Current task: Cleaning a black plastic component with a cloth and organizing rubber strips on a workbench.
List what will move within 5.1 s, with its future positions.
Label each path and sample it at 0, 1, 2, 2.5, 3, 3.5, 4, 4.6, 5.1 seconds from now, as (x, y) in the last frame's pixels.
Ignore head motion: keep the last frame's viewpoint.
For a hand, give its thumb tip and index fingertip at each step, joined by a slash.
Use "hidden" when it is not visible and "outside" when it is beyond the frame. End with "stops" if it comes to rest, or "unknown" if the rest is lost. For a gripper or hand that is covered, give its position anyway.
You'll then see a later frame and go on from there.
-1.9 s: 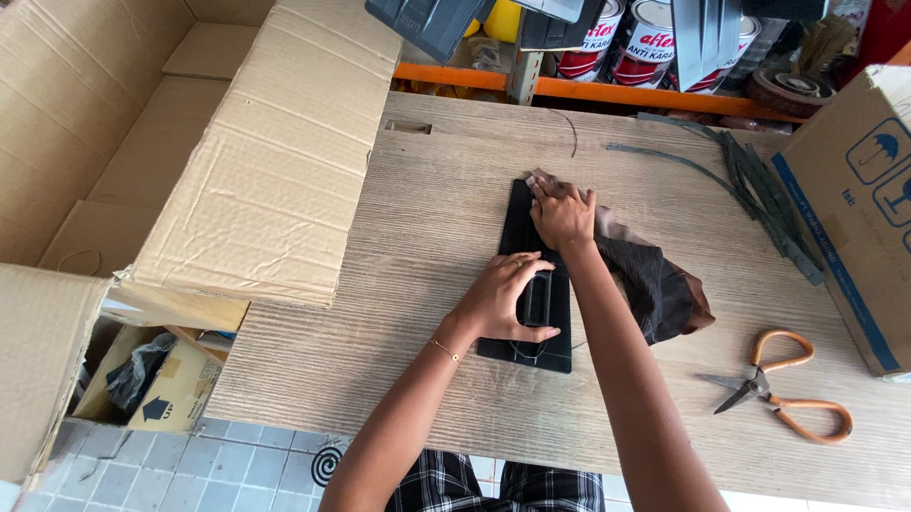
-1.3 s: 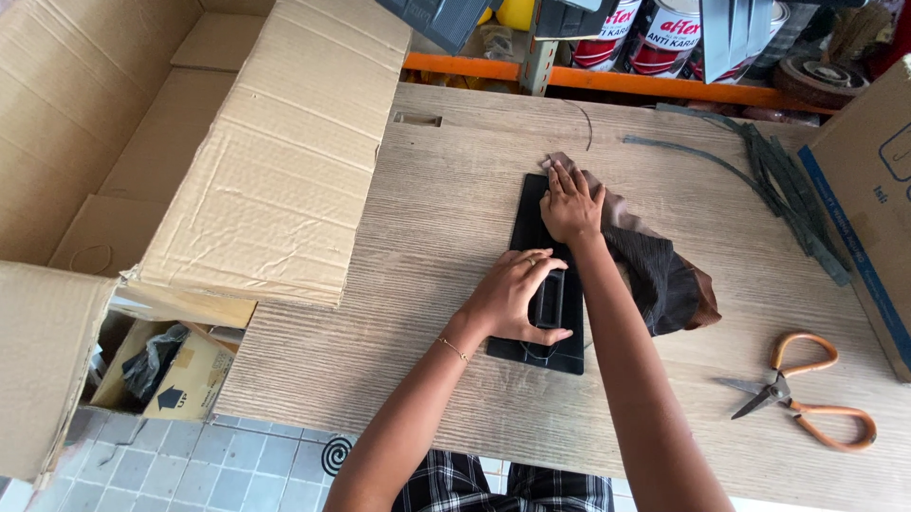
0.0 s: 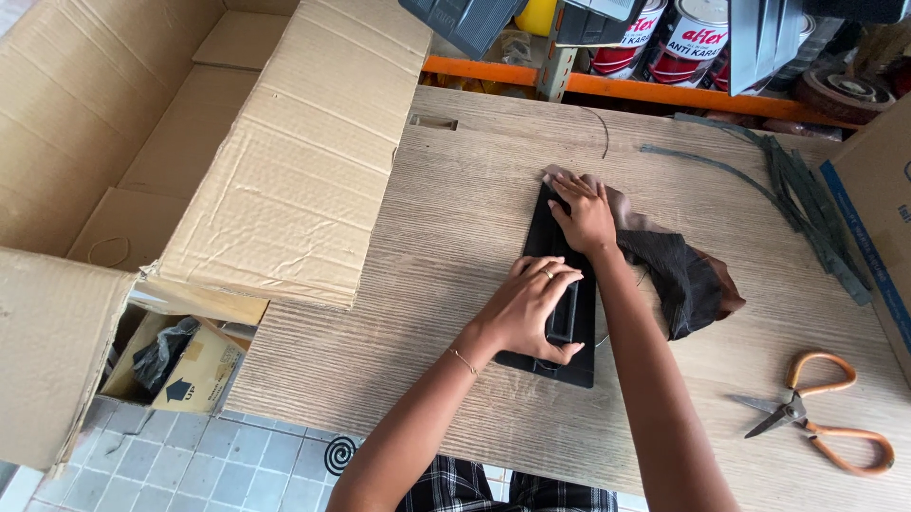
black and brown cloth: (672, 273) (653, 243) (660, 248) (658, 255) (658, 255) (652, 247) (657, 249) (661, 253) (665, 260)
left hand: (578, 351)/(576, 273) (589, 346)/(598, 315) (589, 348)/(592, 323) stops
right hand: (550, 202)/(552, 177) (534, 273)/(528, 267) (529, 233)/(530, 225) (530, 202)/(534, 195) (549, 178)/(548, 176) (532, 272)/(523, 243) (536, 244)/(539, 224) (533, 231)/(544, 212) (533, 202)/(545, 183)

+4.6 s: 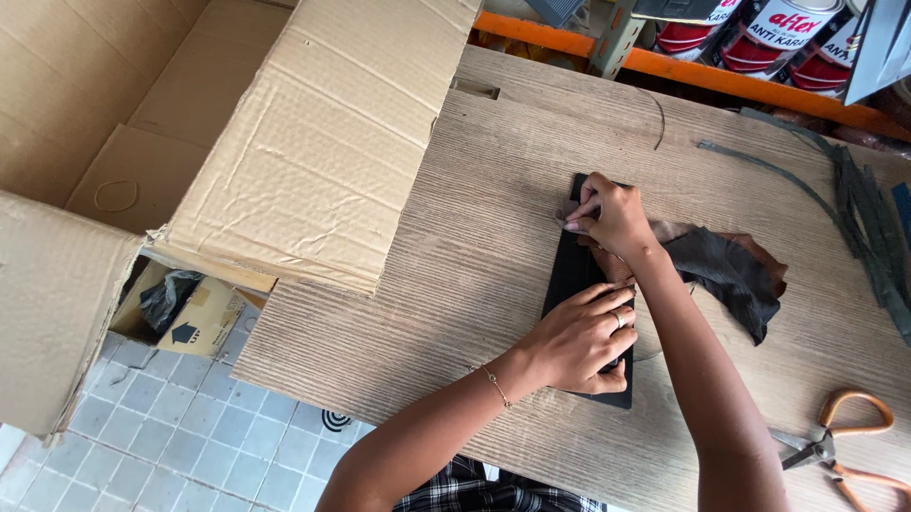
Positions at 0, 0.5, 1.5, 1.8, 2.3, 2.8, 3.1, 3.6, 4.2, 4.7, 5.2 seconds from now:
black and brown cloth: (712, 265) (712, 271) (708, 271) (706, 269) (708, 267) (711, 268) (711, 267) (717, 273) (717, 271) (722, 278) (733, 285)
left hand: (623, 368)/(618, 335) (624, 368)/(622, 331) (620, 366)/(620, 331) (619, 364)/(620, 331) (621, 365)/(621, 332) (618, 365)/(618, 334) (615, 363)/(615, 339) (618, 364)/(618, 335) (618, 363)/(632, 323) (620, 365)/(635, 324) (622, 372)/(630, 337)
right hand: (570, 221)/(586, 202) (573, 189)/(590, 169) (577, 175)/(592, 156) (576, 172)/(593, 153) (593, 157)/(597, 145) (565, 265)/(579, 248) (567, 249)/(584, 232) (577, 184)/(588, 174) (589, 196)/(597, 187) (574, 259)/(581, 249) (580, 265)/(584, 255)

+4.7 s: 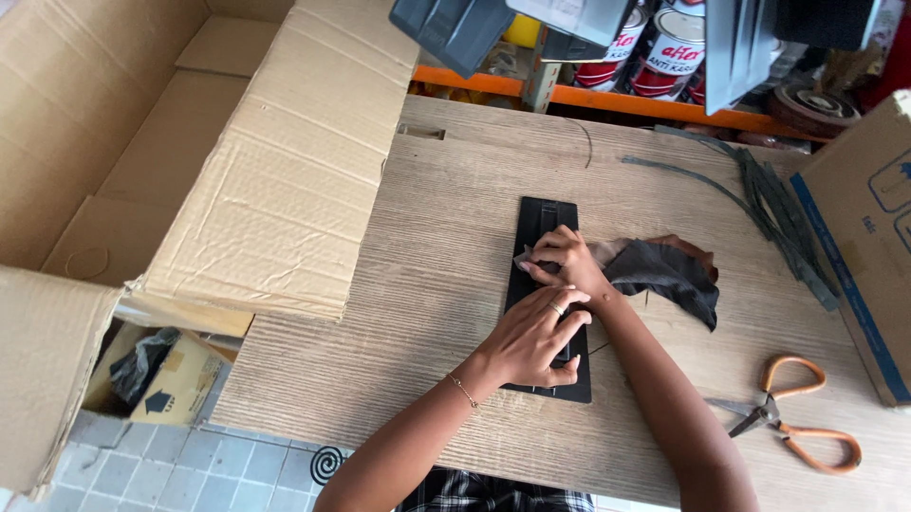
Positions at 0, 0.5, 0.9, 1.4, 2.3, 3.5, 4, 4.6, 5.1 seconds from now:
black and brown cloth: (652, 269) (662, 274) (666, 272) (668, 280) (694, 324) (699, 336) (699, 335) (696, 328) (703, 331)
black plastic trowel with handle: (547, 296) (549, 301) (552, 300) (550, 299) (551, 305) stops
left hand: (572, 357)/(581, 318) (576, 364)/(578, 330) (578, 364)/(574, 336) (580, 366)/(572, 342) (572, 372)/(572, 351) (573, 380)/(584, 339) (587, 382)/(581, 311) (580, 376)/(577, 308) (581, 376)/(581, 313)
right hand: (525, 268)/(530, 259) (531, 273)/(533, 264) (533, 258)/(538, 251) (542, 215)/(546, 209) (558, 282)/(551, 265) (594, 244)/(587, 221) (577, 271)/(554, 251) (582, 252)/(579, 229) (579, 248)/(569, 235)

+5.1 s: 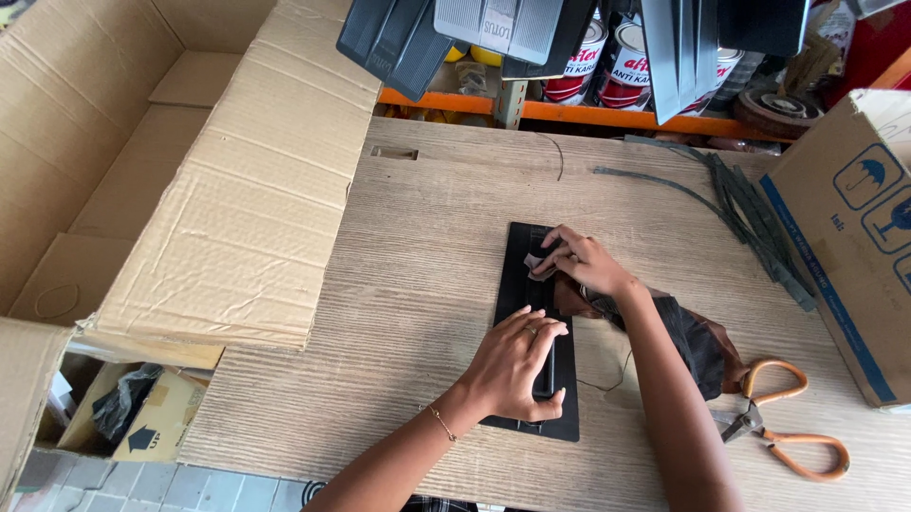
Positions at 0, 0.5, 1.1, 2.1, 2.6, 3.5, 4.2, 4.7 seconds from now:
black and brown cloth: (686, 338) (676, 335) (672, 335) (674, 336) (674, 338) (673, 336) (675, 338) (664, 334)
right hand: (558, 261)/(548, 249) (541, 246)/(541, 229) (543, 254)/(552, 230) (527, 263)/(527, 232) (531, 262)/(538, 228) (528, 267)/(523, 242) (533, 257)/(538, 230) (519, 264)/(517, 237)

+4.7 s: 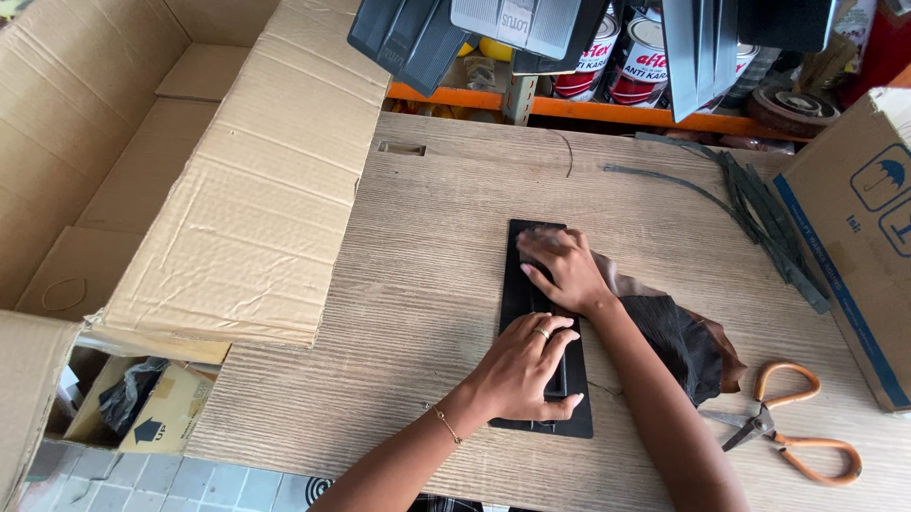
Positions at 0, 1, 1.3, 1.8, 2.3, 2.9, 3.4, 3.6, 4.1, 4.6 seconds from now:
black and brown cloth: (672, 336) (667, 331) (663, 327) (662, 315) (665, 310) (666, 316) (669, 326) stops
right hand: (526, 263)/(524, 236) (516, 279)/(512, 241) (514, 264)/(526, 225) (515, 274)/(513, 237) (521, 268)/(510, 252) (517, 264)/(528, 231) (532, 258)/(546, 224) (524, 268)/(522, 237) (532, 258)/(535, 236) (539, 254)/(552, 227)

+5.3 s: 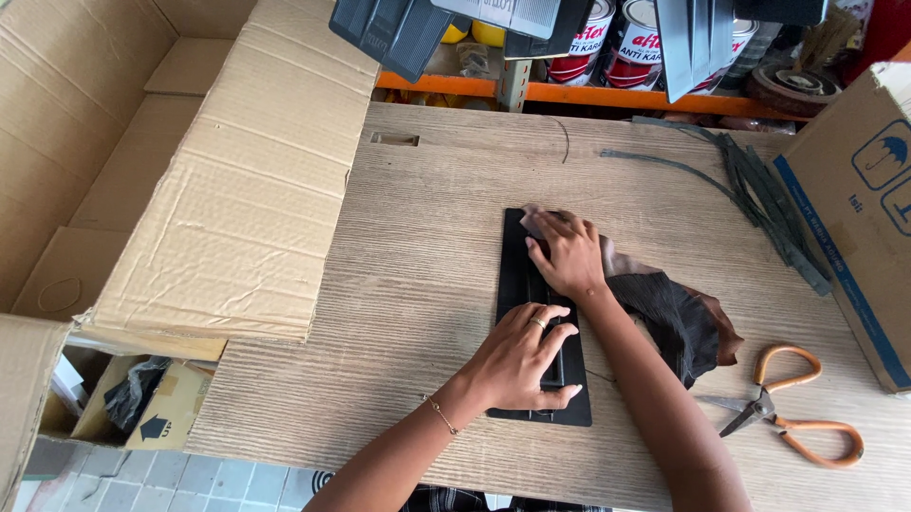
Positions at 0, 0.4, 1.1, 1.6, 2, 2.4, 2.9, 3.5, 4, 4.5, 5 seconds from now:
black and brown cloth: (668, 310) (669, 311) (670, 309) (668, 308) (666, 304) (667, 307) (674, 311) (670, 298) (671, 300) (674, 295) (671, 292)
right hand: (526, 245)/(532, 217) (536, 240)/(545, 214) (522, 255)/(527, 218) (524, 250)/(539, 214) (523, 250)/(528, 218) (529, 245)/(539, 214) (542, 239)/(555, 211) (529, 249)/(531, 244) (535, 243)/(530, 224) (540, 242)/(535, 221) (547, 248)/(536, 221)

